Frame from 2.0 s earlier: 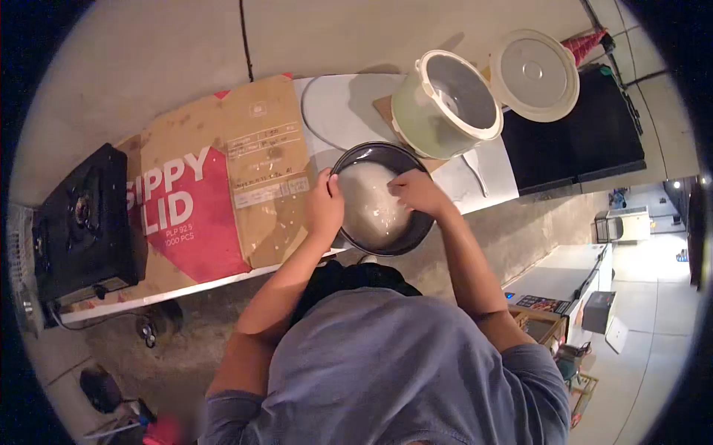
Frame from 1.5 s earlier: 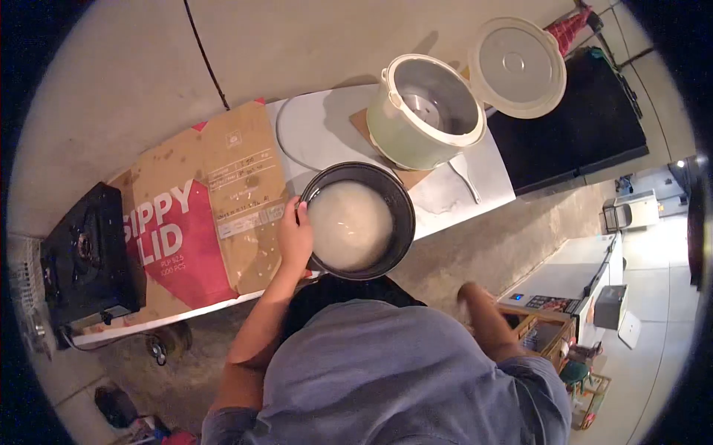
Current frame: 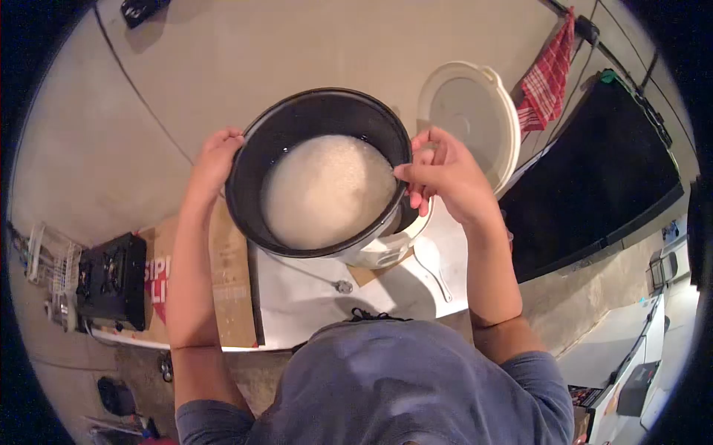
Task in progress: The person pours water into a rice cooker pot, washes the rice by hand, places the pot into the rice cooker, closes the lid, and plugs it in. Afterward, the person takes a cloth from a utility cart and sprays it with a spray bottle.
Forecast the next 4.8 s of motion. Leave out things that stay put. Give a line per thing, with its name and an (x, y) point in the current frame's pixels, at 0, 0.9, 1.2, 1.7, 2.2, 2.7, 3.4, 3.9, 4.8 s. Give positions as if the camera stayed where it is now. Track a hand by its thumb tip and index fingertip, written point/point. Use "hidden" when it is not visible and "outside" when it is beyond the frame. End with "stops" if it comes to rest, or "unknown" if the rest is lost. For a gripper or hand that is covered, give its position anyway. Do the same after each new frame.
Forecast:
black inner pot with rice: (320, 174) (373, 187) (371, 193) (374, 188) (371, 191) hidden hidden hidden hidden
white rice cooker lid: (468, 125) (468, 125) (468, 125) (468, 125) (469, 134) (370, 192) (375, 195) (370, 192) (370, 192)
gray power plug with cord: (343, 287) (343, 287) (343, 287) (343, 287) (343, 287) (343, 287) (342, 286) (326, 270) (97, 35)
left hand: (239, 138)/(244, 138) (327, 152)/(325, 151) (328, 161)/(326, 157) (336, 174)/(327, 157) (316, 210)/(310, 196) (293, 209)/(301, 205) (329, 259)/(326, 251) (324, 281)/(321, 270) (147, 196)/(152, 171)
right hand: (401, 170)/(416, 151) (424, 202)/(434, 190) (421, 208)/(433, 196) (427, 207)/(434, 203) (520, 120)/(505, 117) (328, 196)/(349, 172) (329, 198)/(348, 173) (337, 179)/(346, 169) (108, 33)/(123, 19)

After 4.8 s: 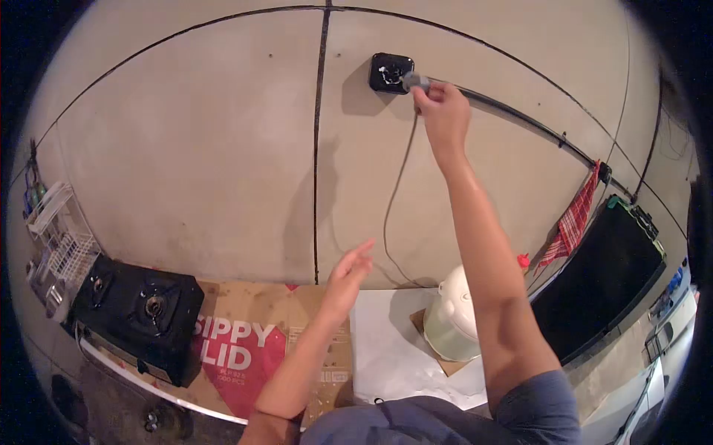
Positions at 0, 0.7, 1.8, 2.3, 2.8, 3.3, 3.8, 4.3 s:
gray power plug with cord: (414, 81) (392, 77) (372, 73) stops
white rice paddle: (499, 361) (499, 361) (499, 361) (499, 361) (498, 353) (527, 329) (542, 286) (503, 354)
left hand: (371, 265)/(372, 244) (350, 297)/(357, 290) (479, 319)/(483, 308) (495, 312)/(498, 298) (497, 312)/(499, 299) (485, 331)/(489, 315) (475, 359)/(479, 339) (499, 372)/(502, 366)
right hand: (415, 89)/(427, 91) (385, 78)/(404, 84) (501, 347)/(502, 345) (477, 355)/(483, 354) (494, 363)/(496, 357) (529, 349)/(532, 346) (542, 308)/(544, 304) (506, 375)/(511, 368)

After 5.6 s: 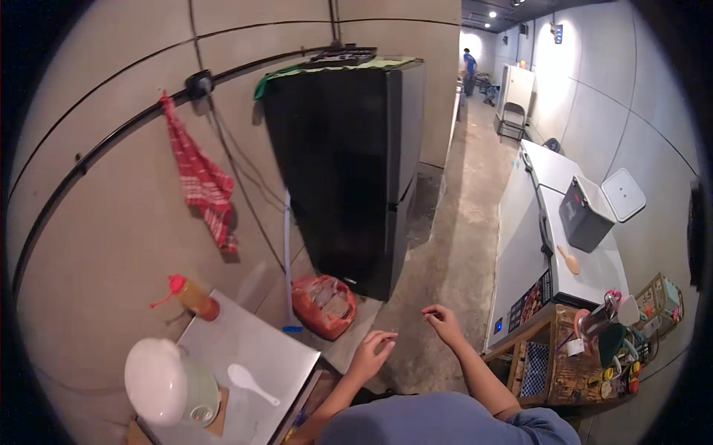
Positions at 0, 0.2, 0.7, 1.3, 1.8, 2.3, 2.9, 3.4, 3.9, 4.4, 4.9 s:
left hand: (393, 343)/(394, 335) (387, 311)/(387, 300) (460, 216)/(460, 221) (495, 164)/(491, 169) (488, 131)/(487, 134) (493, 121)/(493, 123) (485, 106)/(483, 106) (486, 101)/(485, 100) (479, 93)/(478, 92) (484, 85)/(484, 85) (478, 81)/(479, 82)
right hand: (427, 316)/(424, 313) (436, 279)/(433, 276) (504, 213)/(501, 222) (525, 168)/(530, 171) (519, 140)/(522, 139) (518, 122)/(522, 122) (502, 109)/(504, 109) (503, 102)/(504, 101) (489, 91)/(488, 90) (496, 89)/(494, 90) (486, 79)/(485, 79)

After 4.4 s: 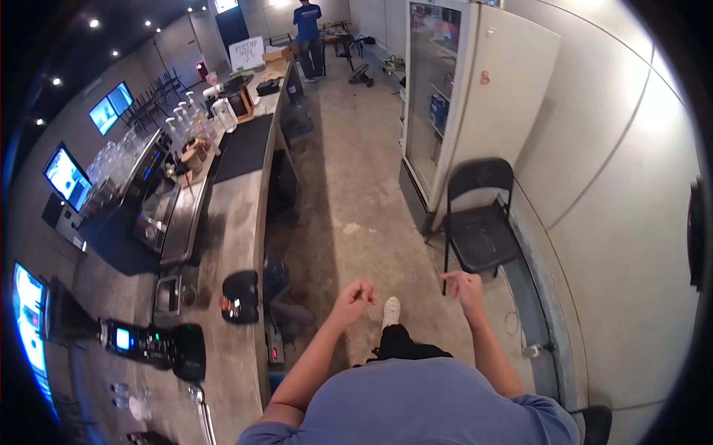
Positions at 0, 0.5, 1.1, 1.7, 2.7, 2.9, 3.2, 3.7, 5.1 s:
left hand: (368, 297)/(365, 297) (315, 158)/(324, 164) (323, 92)/(329, 91) (343, 74)/(345, 71) (389, 57)/(390, 58) (389, 58)/(390, 59) (392, 60)/(394, 61) (382, 65)/(384, 67) (366, 110)/(368, 111)
right hand: (457, 272)/(446, 278) (355, 116)/(349, 121) (358, 86)/(357, 85) (372, 63)/(370, 60) (411, 100)/(410, 102) (417, 101)/(416, 103) (402, 85)/(402, 87) (381, 101)/(381, 104) (420, 129)/(423, 129)

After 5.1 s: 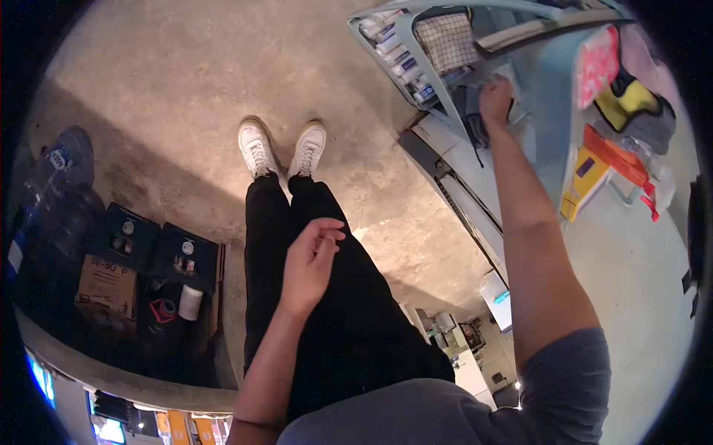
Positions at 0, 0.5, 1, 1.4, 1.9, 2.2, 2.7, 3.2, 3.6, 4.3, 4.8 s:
light green cloth: (509, 91) (499, 79) (456, 140) outside hidden hidden hidden hidden hidden hidden hidden
left hand: (329, 235)/(341, 226) (310, 234)/(316, 225) (314, 304)/(326, 285) outside unknown
right hand: (489, 82)/(497, 75) (480, 76)/(485, 81) (501, 156)/(494, 157) outside unknown

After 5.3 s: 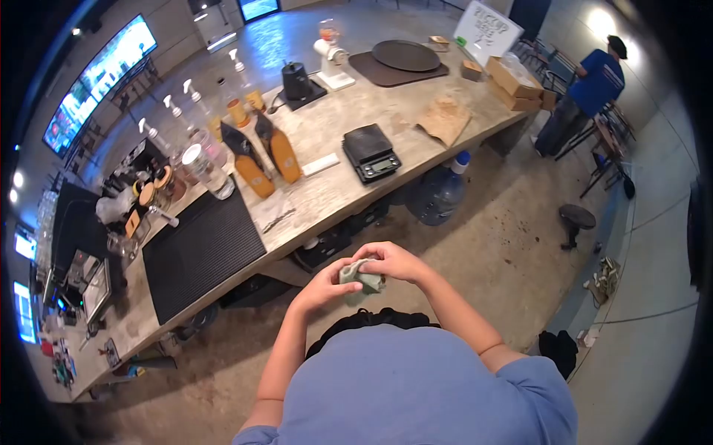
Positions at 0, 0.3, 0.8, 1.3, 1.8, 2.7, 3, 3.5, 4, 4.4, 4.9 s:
light green cloth: (362, 278) (319, 274) (264, 255) (273, 381) outside outside outside outside (524, 440) (540, 410) (553, 384)
orange spray bottle with white head: outside outside outside outside outside outside outside outside outside (523, 444) (531, 425)
left hand: (361, 286)/(361, 264) (315, 271)/(320, 269) (254, 251)/(256, 248) (275, 389)/(275, 385) outside outside outside outside (530, 439)/(526, 438) (548, 405)/(542, 408) (558, 379)/(555, 382)
right hand: (363, 266)/(356, 263) (326, 253)/(326, 246) (270, 252)/(267, 243) (259, 368)/(259, 369) outside outside outside outside outside (544, 437)/(550, 436) (552, 417)/(564, 410)

